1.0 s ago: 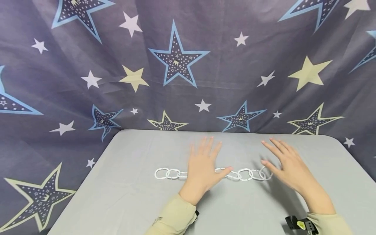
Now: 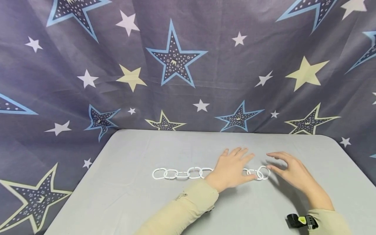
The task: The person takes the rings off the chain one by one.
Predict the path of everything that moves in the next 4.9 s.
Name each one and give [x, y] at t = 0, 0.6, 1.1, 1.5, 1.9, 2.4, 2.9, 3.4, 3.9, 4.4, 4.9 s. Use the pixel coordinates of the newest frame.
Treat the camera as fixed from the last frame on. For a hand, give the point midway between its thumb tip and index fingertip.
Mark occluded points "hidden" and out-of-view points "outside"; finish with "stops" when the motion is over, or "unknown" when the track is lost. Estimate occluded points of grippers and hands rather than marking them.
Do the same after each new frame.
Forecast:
white plastic ring: [264, 172] [264, 172] [263, 173] [263, 177] [264, 177] [264, 174] [264, 173] [265, 169] [263, 165] [262, 161] [261, 162]
left hand: [251, 164] [256, 166] [249, 167] [246, 170] [246, 174] [245, 176] [248, 172] [250, 169] stops
right hand: [262, 159] [260, 164] [257, 167] [260, 172] [261, 172] [261, 169] [260, 167] [262, 163] [262, 160] [261, 158] [259, 157]

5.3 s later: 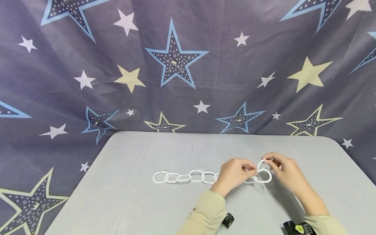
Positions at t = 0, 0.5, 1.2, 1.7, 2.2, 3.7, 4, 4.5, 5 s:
white plastic ring: [264, 164] [263, 163] [266, 156] [266, 149] [262, 152] stops
white plastic ring: [249, 180] [249, 180] hidden hidden hidden hidden [242, 179] stops
right hand: [260, 160] [259, 158] [265, 151] [265, 145] [261, 147] [262, 155] [257, 160] [255, 167] [256, 166]

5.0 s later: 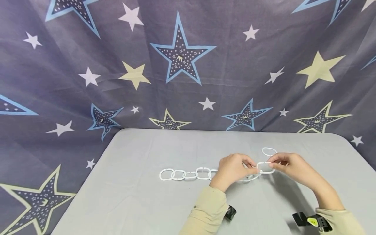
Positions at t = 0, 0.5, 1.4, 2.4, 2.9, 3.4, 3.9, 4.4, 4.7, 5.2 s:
white plastic ring: [266, 168] [266, 168] [262, 169] [260, 172] [261, 173] [266, 169] [272, 164] stops
white plastic ring: [251, 176] [252, 175] [251, 169] [250, 166] stops
left hand: [254, 168] [254, 171] [246, 163] [244, 159] [244, 160] [242, 158] stops
right hand: [263, 164] [263, 163] [259, 163] [256, 166] [256, 167] [261, 162] [270, 158] stops

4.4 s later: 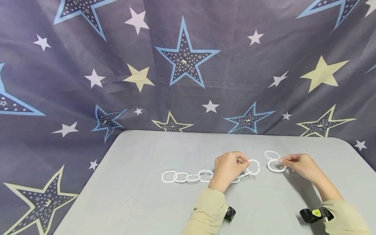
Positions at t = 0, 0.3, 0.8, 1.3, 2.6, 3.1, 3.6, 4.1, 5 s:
left hand: [245, 160] [245, 161] [245, 160] [245, 160] [242, 158] [241, 159] [237, 165] [235, 168] [234, 175]
right hand: [276, 161] [276, 161] [274, 162] [276, 161] [251, 168] stops

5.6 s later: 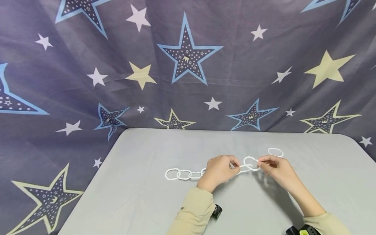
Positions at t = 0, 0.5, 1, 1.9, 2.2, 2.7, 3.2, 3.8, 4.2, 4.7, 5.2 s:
white plastic ring: [251, 163] [252, 165] [249, 166] [248, 172] [250, 174] [250, 177] [251, 179] [250, 179] [250, 180] [252, 177] [261, 165]
right hand: [253, 162] [251, 159] [246, 160] [247, 164] [248, 167] [249, 170] [249, 171] [247, 171] [245, 171] [248, 169] [259, 159]

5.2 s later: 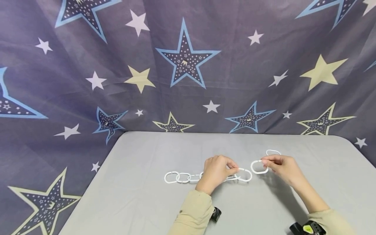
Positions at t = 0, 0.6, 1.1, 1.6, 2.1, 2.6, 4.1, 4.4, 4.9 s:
white plastic ring: [260, 167] [266, 159] [269, 154] [266, 150] [258, 150] [257, 152] stops
right hand: [258, 160] [265, 154] [270, 151] [266, 147] [258, 146] [256, 148] [246, 157] [243, 162] [242, 165]

